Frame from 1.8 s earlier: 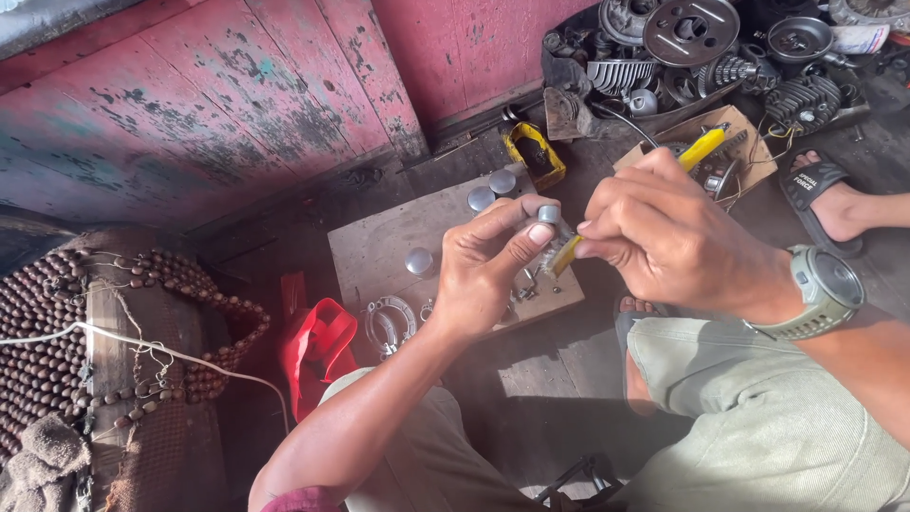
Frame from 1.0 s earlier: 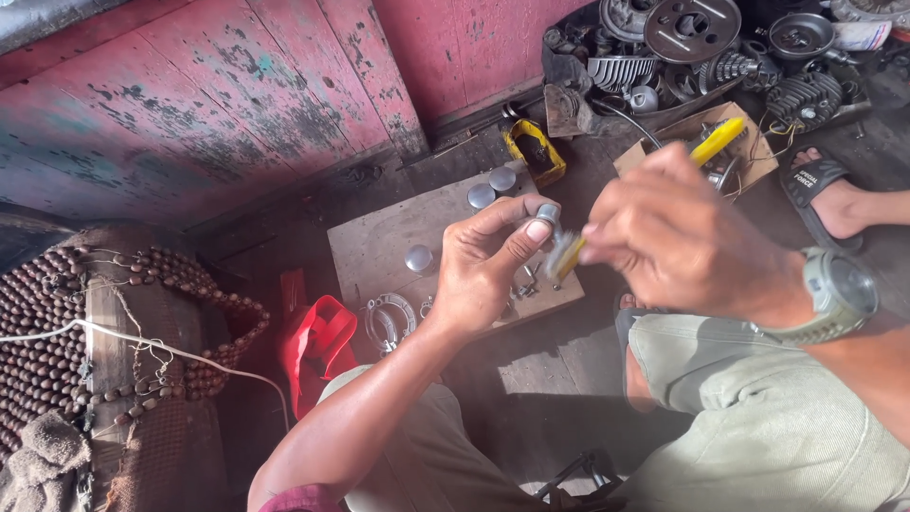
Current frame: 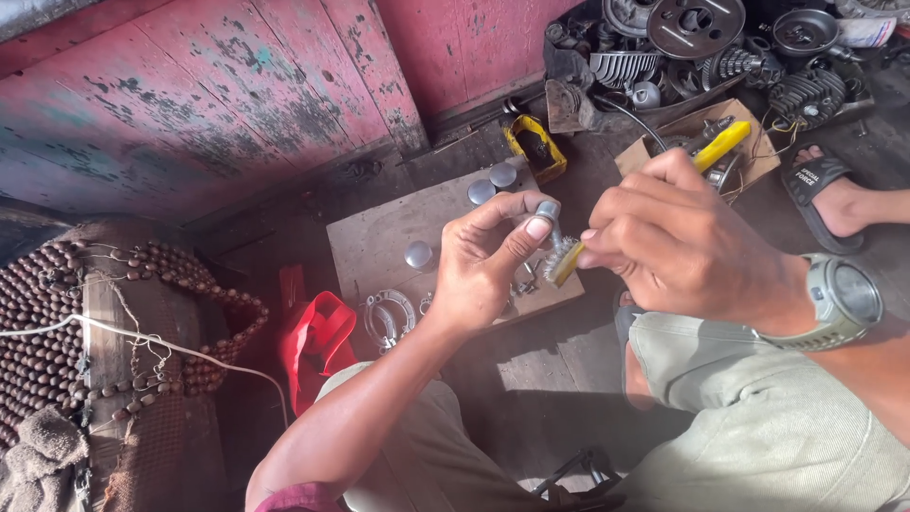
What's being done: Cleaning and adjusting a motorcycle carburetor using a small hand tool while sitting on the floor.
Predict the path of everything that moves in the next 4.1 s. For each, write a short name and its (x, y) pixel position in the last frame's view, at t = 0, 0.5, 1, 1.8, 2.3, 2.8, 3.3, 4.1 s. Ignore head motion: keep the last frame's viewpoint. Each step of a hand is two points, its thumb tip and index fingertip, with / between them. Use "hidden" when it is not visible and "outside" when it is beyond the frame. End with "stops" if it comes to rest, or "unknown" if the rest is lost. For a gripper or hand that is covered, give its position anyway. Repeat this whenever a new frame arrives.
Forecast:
yellow toothbrush: (707, 154) (711, 152) (717, 146) (714, 149) (724, 143) (730, 135) (729, 136) (736, 132)
right hand: (572, 250)/(609, 255) (575, 247)/(613, 252) (580, 249)/(606, 244) (576, 247)/(608, 246) (583, 244)/(607, 238) (587, 227)/(623, 226) (588, 227)/(619, 226) (591, 217)/(628, 214)

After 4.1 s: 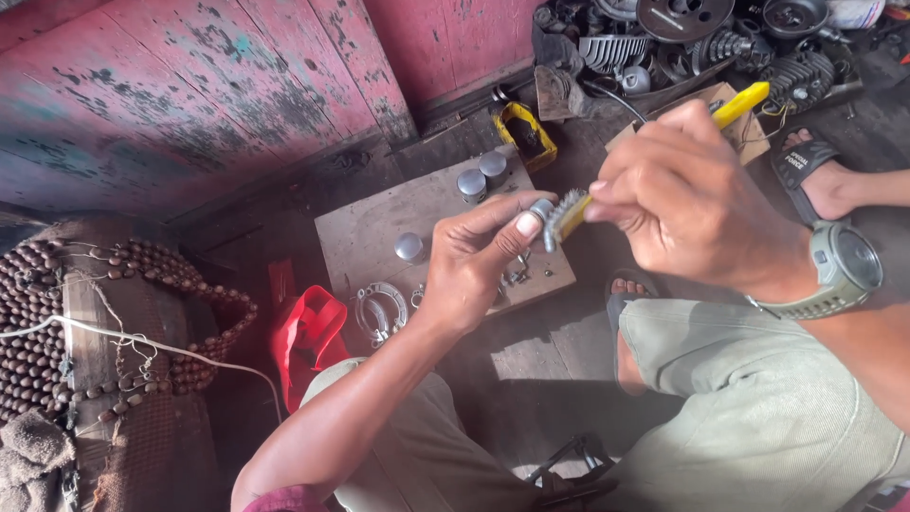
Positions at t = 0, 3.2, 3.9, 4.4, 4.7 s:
yellow toothbrush: (725, 114) hidden (584, 231) (587, 272) (596, 270)
small metal valve part: (542, 212) (467, 250) stops
grey metal carburetor: hidden (413, 299) (471, 340) (483, 345) (483, 347)
left hand: (536, 221)/(551, 201) (424, 297)/(398, 308) (431, 345)/(463, 315) (459, 346)/(463, 317) (462, 353)/(461, 330)

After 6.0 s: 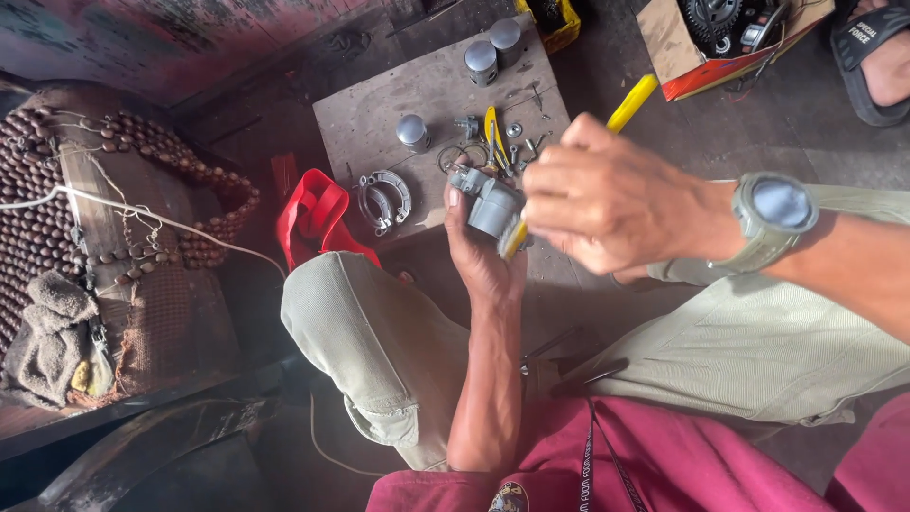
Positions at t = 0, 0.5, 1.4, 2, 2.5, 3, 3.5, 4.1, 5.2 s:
yellow toothbrush: (620, 117) (635, 109) (677, 134) (658, 65) (625, 34) (630, 42) (650, 11) (640, 8) (643, 3)
grey metal carburetor: (488, 203) (499, 222) (506, 234) (497, 159) (499, 140) (497, 132) (485, 135) (482, 137) (472, 144)
left hand: (455, 195)/(464, 161) (459, 215)/(476, 182) (452, 232)/(494, 203) (434, 135)/(480, 108) (443, 117)/(486, 96) (429, 110)/(481, 75) (414, 115)/(468, 76) (411, 116)/(467, 82) (402, 124)/(458, 97)
right hand: (545, 214)/(562, 222) (553, 233)/(574, 236) (574, 264)/(588, 255) (561, 192)/(579, 186) (554, 172)/(575, 162) (553, 163)/(569, 165) (561, 140)/(575, 142) (551, 144)/(567, 147) (545, 145)/(580, 146)

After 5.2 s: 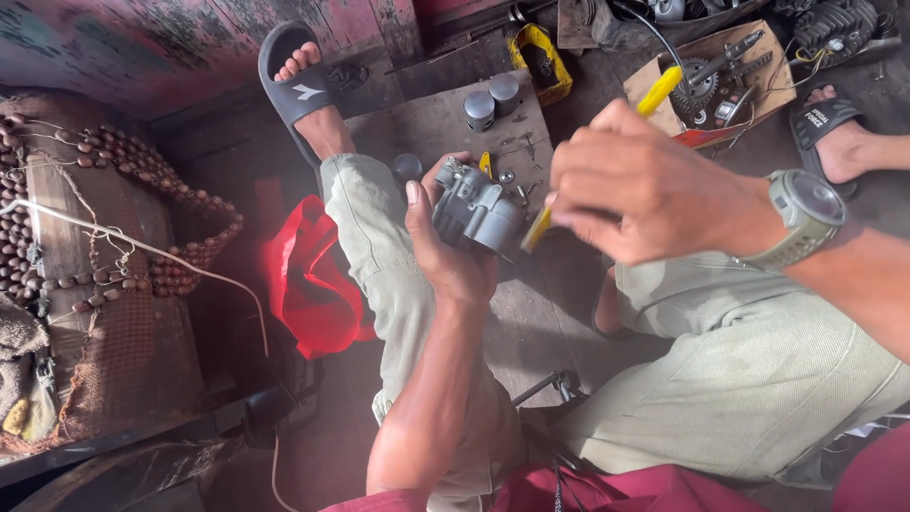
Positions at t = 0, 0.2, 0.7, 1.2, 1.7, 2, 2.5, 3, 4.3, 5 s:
yellow toothbrush: (650, 102) (627, 132) (640, 117) (669, 112) (679, 100) (679, 101) (646, 146) (681, 123) (679, 173) (666, 168)
grey metal carburetor: (476, 208) (473, 209) (475, 213) (507, 218) (514, 221) (511, 224) (504, 226) (508, 227) (520, 258) (514, 272)
left hand: (409, 184)/(465, 160) (404, 187)/(460, 162) (410, 189)/(465, 163) (443, 199)/(502, 172) (437, 198)/(503, 175) (437, 200)/(502, 174) (441, 211)/(492, 180) (449, 212)/(498, 183) (458, 251)/(502, 208) (456, 261)/(497, 223)
right hand: (549, 217)/(584, 223) (536, 234)/(570, 239) (535, 224)/(573, 232) (550, 215)/(583, 222) (553, 210)/(583, 219) (554, 209)/(588, 222) (551, 242)/(587, 251) (568, 223)/(595, 234) (573, 270)/(604, 278) (565, 269)/(590, 272)

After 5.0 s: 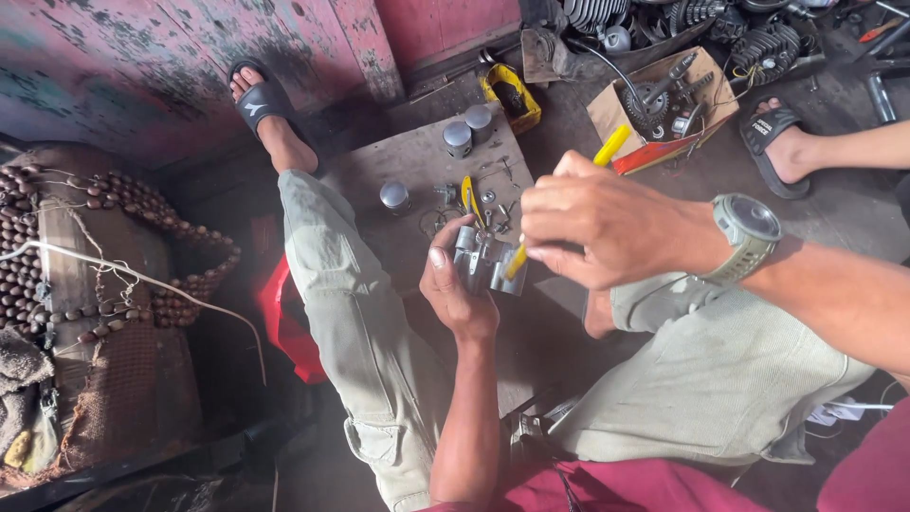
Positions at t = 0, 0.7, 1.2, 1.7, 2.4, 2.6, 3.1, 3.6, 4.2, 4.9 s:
yellow toothbrush: (604, 155) (607, 263) (595, 374) (598, 381) (592, 393) (587, 376) (591, 299) (575, 241) (551, 247) (560, 260)
grey metal carburetor: (488, 262) (466, 312) (452, 416) (461, 423) (461, 436) (464, 428) (477, 355) (454, 311) (434, 319) (441, 337)
left hand: (435, 254)/(471, 221) (416, 301)/(462, 269) (399, 405)/(451, 365) (409, 413)/(460, 373) (409, 428)/(460, 384) (412, 421)/(463, 377) (427, 343)/(476, 309) (398, 301)/(449, 268) (379, 312)/(425, 276) (385, 333)/(433, 293)
right hand: (531, 253)/(552, 252) (510, 336)/(527, 343) (494, 438)/(521, 452) (504, 447)/(529, 462) (503, 467)/(520, 478) (505, 456)/(520, 465) (516, 379)/(527, 383) (495, 317)/(504, 318) (477, 309)/(481, 315) (478, 328)/(488, 336)

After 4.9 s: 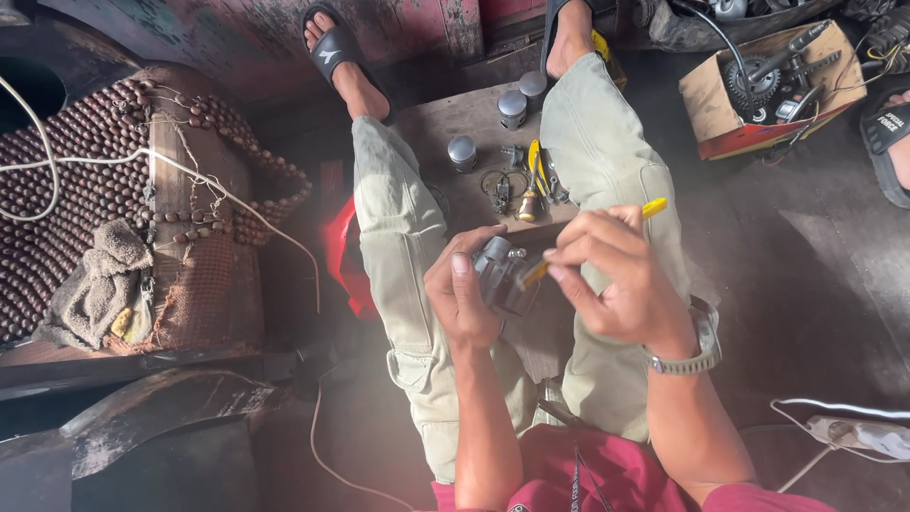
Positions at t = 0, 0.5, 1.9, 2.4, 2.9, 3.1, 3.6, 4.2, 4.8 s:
yellow toothbrush: (646, 210) (648, 219) (655, 223) (638, 231) (646, 226) (649, 225) (659, 220) (657, 224) (665, 227)
grey metal carburetor: (506, 274) (515, 279) (503, 280) (505, 275) (517, 277) (519, 275) (517, 280) stops
left hand: (454, 260)/(503, 232) (468, 260)/(517, 235) (451, 267)/(504, 238) (454, 260)/(504, 232) (471, 255)/(522, 231) (472, 256)/(524, 231) (460, 256)/(518, 232) (459, 257)/(517, 233) (465, 260)/(524, 238)

